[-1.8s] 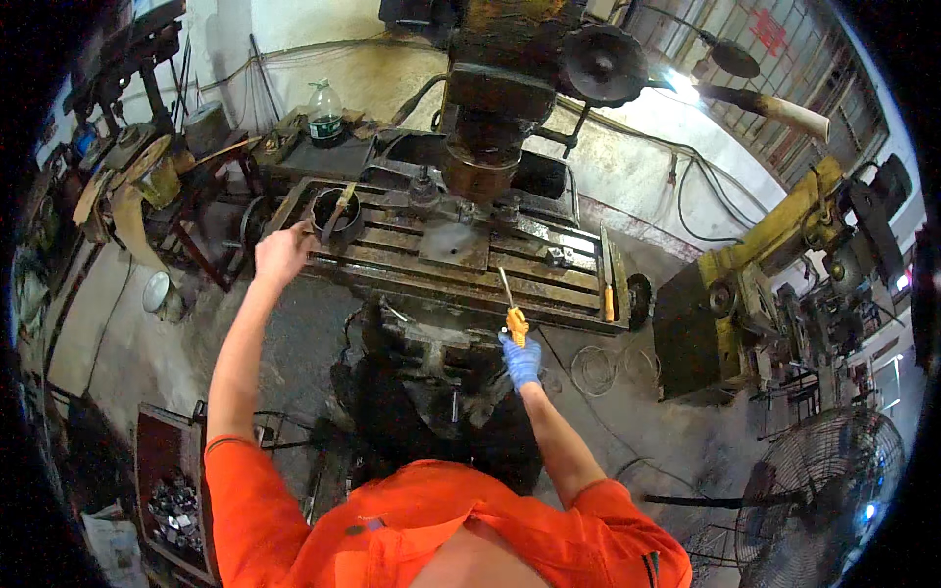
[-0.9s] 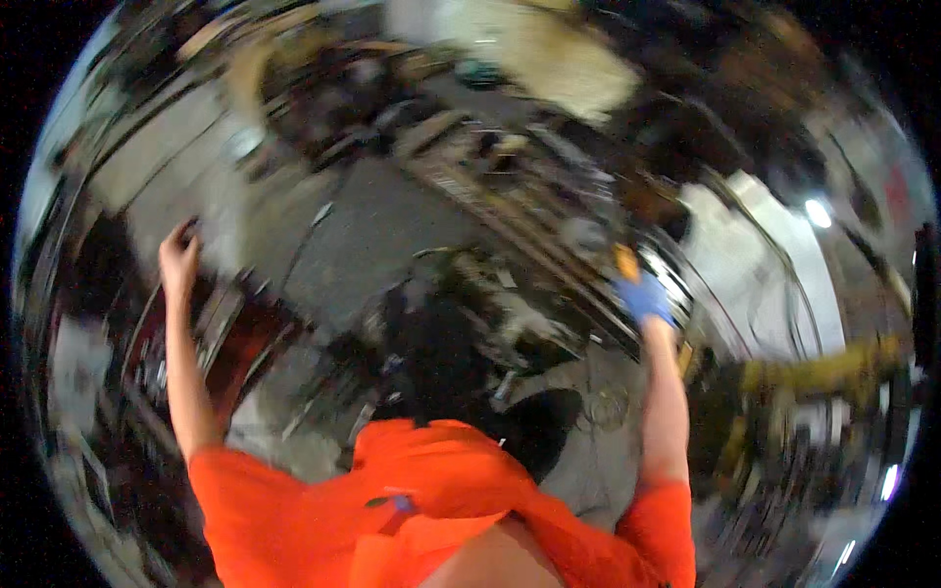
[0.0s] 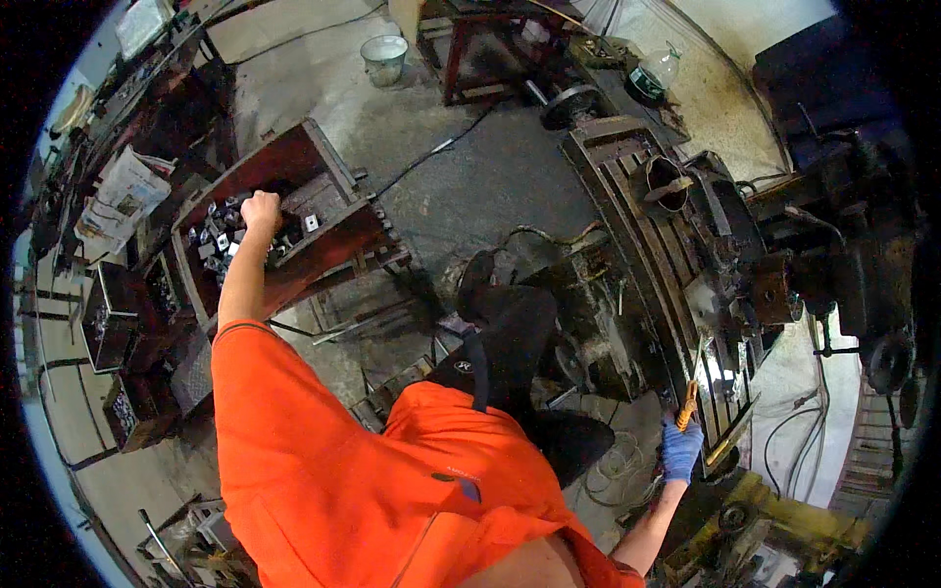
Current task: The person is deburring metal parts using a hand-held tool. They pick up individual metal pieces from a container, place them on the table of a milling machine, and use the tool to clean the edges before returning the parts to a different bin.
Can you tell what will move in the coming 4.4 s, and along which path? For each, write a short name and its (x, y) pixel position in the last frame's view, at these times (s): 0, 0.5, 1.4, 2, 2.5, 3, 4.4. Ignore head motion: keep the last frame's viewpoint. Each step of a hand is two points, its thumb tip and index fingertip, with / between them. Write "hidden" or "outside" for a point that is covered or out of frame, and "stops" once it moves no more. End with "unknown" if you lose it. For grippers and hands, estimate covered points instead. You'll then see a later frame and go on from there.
yellow air blow gun: (688, 404) (644, 385) (745, 408) (668, 399) (687, 410) stops
small metal block: hidden (329, 139) (725, 319) (738, 319) (745, 308) stops
left hand: (271, 213)/(269, 204) (325, 148)/(338, 122) (684, 306)/(687, 290) (702, 298)/(713, 291) (715, 294)/(721, 284) (717, 298)/(725, 285) (716, 293)/(712, 279)
right hand: (670, 414)/(672, 426) (619, 400)/(633, 383) (718, 408)/(718, 406) (657, 404)/(660, 406) (690, 454)/(693, 452) unknown

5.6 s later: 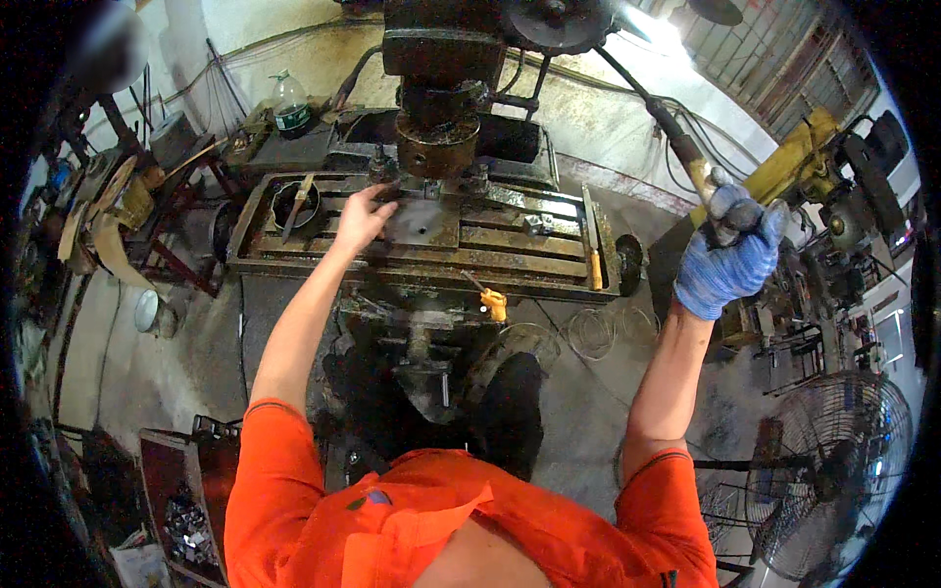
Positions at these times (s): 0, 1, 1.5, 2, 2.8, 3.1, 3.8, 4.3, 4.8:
yellow air blow gun: (493, 303) (493, 303) (493, 303) (493, 303) (493, 303) (493, 303) (500, 301) (471, 240) (462, 307)
machine feed lever: (681, 143) (656, 154) (651, 156) (669, 151) (716, 96) (722, 73) (732, 27) stops
left hand: (395, 207)/(385, 191) (291, 265)/(292, 255) (258, 275)/(257, 264) (156, 386)/(158, 383) (195, 496)/(184, 497) (185, 501)/(177, 503) (200, 528)/(190, 530) (200, 521)/(189, 519) (150, 430)/(151, 408)
right hand: (778, 207)/(734, 210) (738, 241)/(692, 238) (729, 248)/(690, 261) (756, 232)/(716, 217) (810, 135)/(801, 121) unknown

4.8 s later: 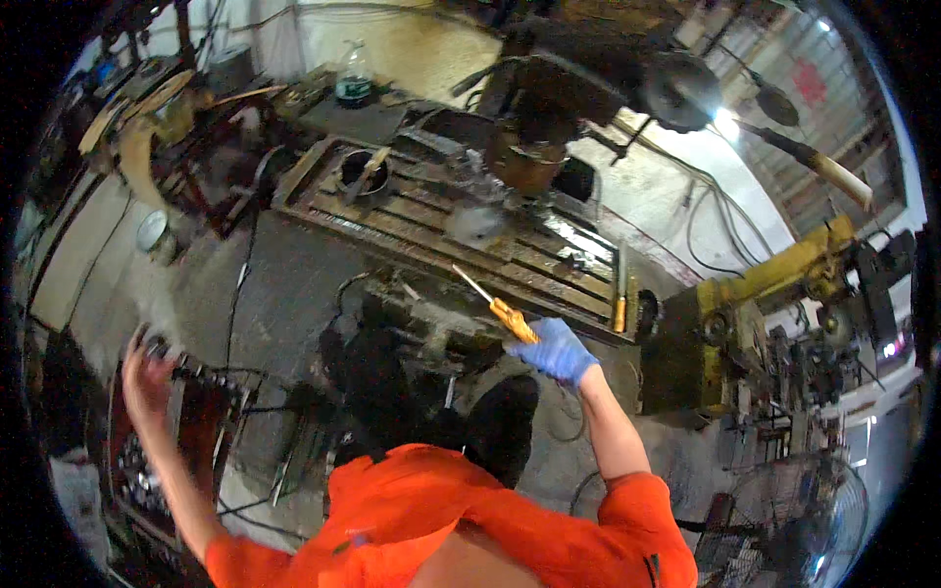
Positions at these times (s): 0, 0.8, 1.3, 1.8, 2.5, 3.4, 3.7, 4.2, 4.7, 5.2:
yellow air blow gun: (510, 318) (545, 316) (523, 304) (525, 320) stops
machine feed lever: (797, 151) (797, 151) (797, 151) (797, 151) (797, 151) (766, 202) (755, 215) (751, 217) (739, 223) (739, 224)
small metal block: (157, 348) (434, 260) (475, 230) (475, 220) (504, 200) (495, 198) (498, 199) (496, 200) (498, 201) (505, 201)
left hand: (140, 350)/(146, 326) (421, 247)/(429, 249) (469, 239)/(471, 224) (456, 214)/(462, 200) (496, 211)/(494, 201) (493, 208)/(479, 198) (495, 206)/(484, 197) (492, 205)/(480, 196) (493, 207)/(479, 198) (380, 183)/(382, 156)
right hand: (509, 347)/(527, 346) (531, 347)/(539, 337) (518, 320)/(528, 319) (534, 339)/(537, 338) (605, 382)/(607, 378) (827, 281)/(816, 264) (810, 299)/(793, 273) (795, 293)/(778, 273) (783, 298)/(764, 279) (778, 303)/(759, 282)

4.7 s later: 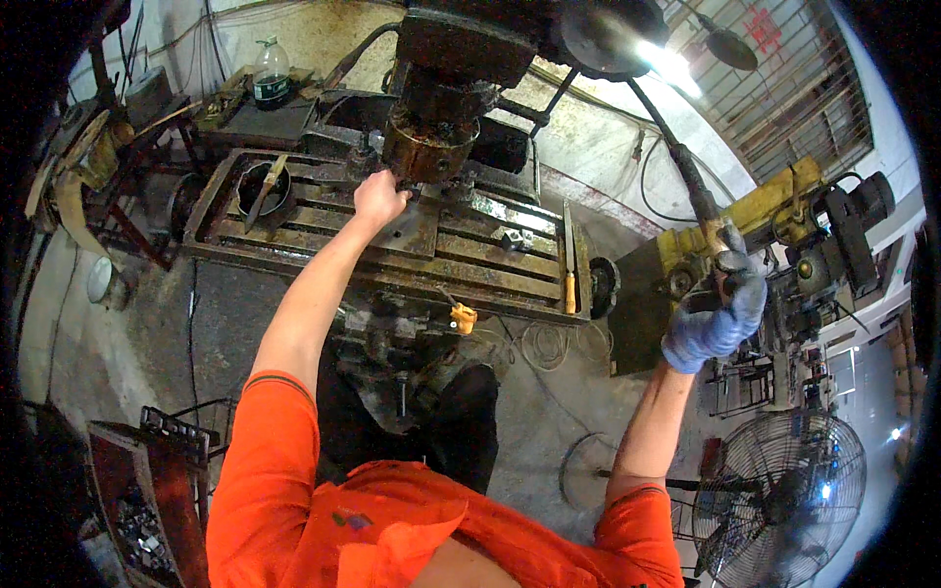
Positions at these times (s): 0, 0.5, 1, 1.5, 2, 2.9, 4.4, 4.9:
machine feed lever: (697, 191) (696, 191) (698, 189) (693, 190) (675, 192) (663, 191) hidden (762, 108)
wooden-handled oil brush: (265, 190) (270, 184) (340, 196) (390, 195) (390, 203) (392, 215) (377, 183) (268, 175)
left hand: (407, 197)/(392, 190) (274, 202)/(271, 172) (304, 214)/(307, 209) (374, 199)/(373, 193) (362, 214)/(362, 208) (360, 227)/(364, 219) (352, 192)/(349, 185) (247, 194)/(245, 186)
right hand: (759, 280)/(733, 254) (753, 287)/(727, 259) (754, 272)/(741, 259) (748, 291)/(724, 264) (724, 289)/(700, 263) (712, 292)/(702, 255) (854, 148)/(843, 128) (543, 325)/(546, 314)

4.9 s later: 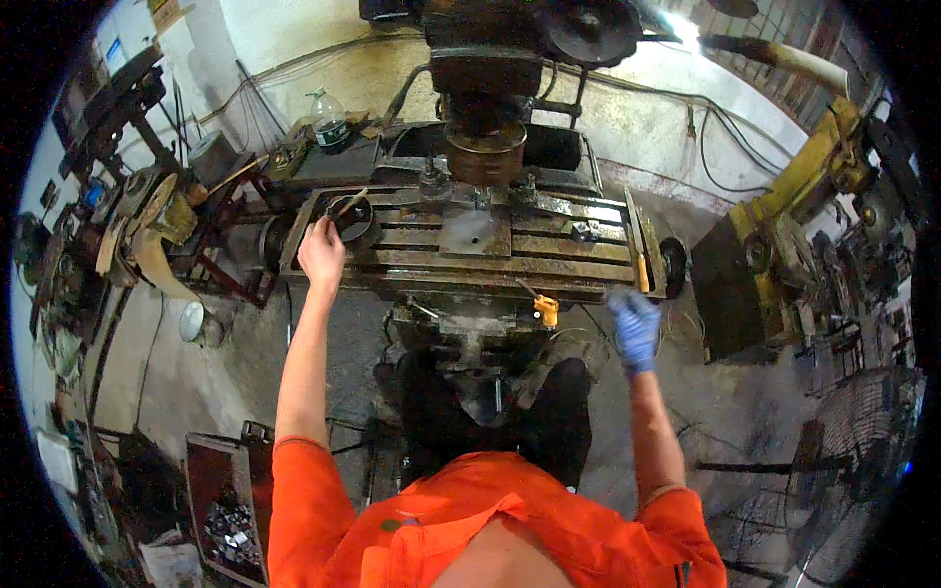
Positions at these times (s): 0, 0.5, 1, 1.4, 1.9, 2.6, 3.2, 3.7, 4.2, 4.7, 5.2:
yellow air blow gun: (545, 309) (554, 306) (612, 285) (506, 244) (498, 319) (449, 372) (461, 381) (429, 398) (518, 323) (551, 296) (542, 308)
small metal block: hidden hidden hidden hidden hidden hidden hidden (223, 447) (428, 289) (464, 220) (476, 200)
left hand: (331, 226)/(328, 219) (332, 248)/(322, 236) (338, 319)/(334, 305) (387, 312)/(385, 297) (402, 313)/(404, 307) (296, 405)/(294, 394) (238, 533)/(238, 541) (218, 443)/(220, 436) (424, 284)/(422, 283) (458, 229)/(462, 217) (471, 213)/(472, 203)
right hand: (614, 301)/(616, 292) (539, 324)/(543, 318) (577, 303)/(590, 286) (511, 263)/(532, 261) (504, 347)/(532, 338) (459, 398)/(468, 382) (470, 403)/(477, 389) (442, 416)/(451, 398) (522, 343)/(537, 337) (539, 311)/(554, 302) (588, 331)/(596, 323)

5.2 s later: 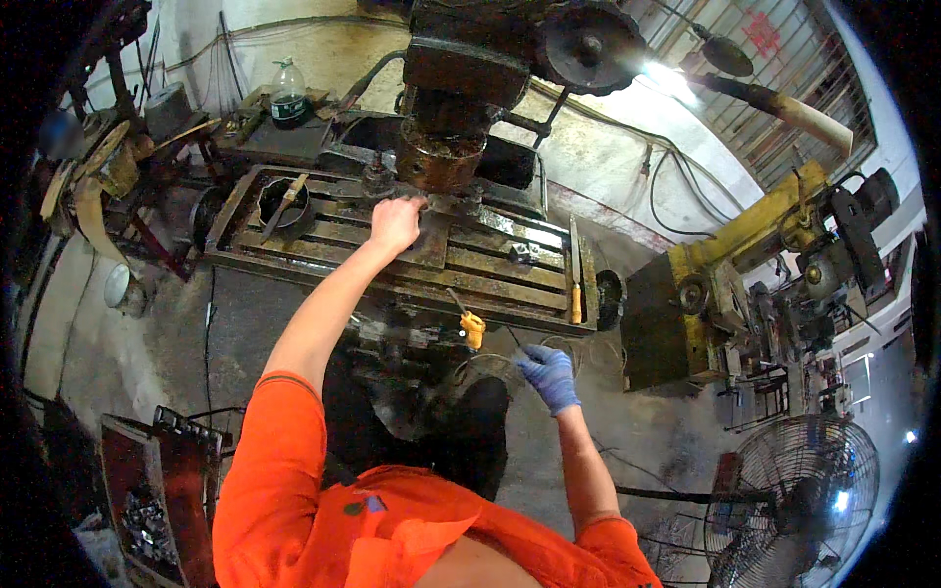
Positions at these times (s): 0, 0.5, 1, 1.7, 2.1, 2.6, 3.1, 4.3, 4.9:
machine feed lever: (756, 97) (756, 97) (756, 97) (715, 162) (693, 185) (681, 191) (669, 201) (692, 198) (696, 183)
left hand: (415, 217)/(419, 206) (420, 222)/(422, 210) (420, 214)/(414, 200) (420, 213)/(411, 201) (424, 211)/(406, 203) (378, 229)/(377, 209) (208, 308)/(206, 289) (146, 528)/(142, 529) (98, 490)/(102, 483)
right hand: (517, 357)/(526, 349) (538, 353)/(546, 348) (598, 319)/(603, 309) (801, 249)/(782, 221) (750, 273)/(736, 259) (746, 291)/(719, 260) (713, 283)/(703, 260) (717, 253)/(730, 250) (739, 254)/(741, 242)

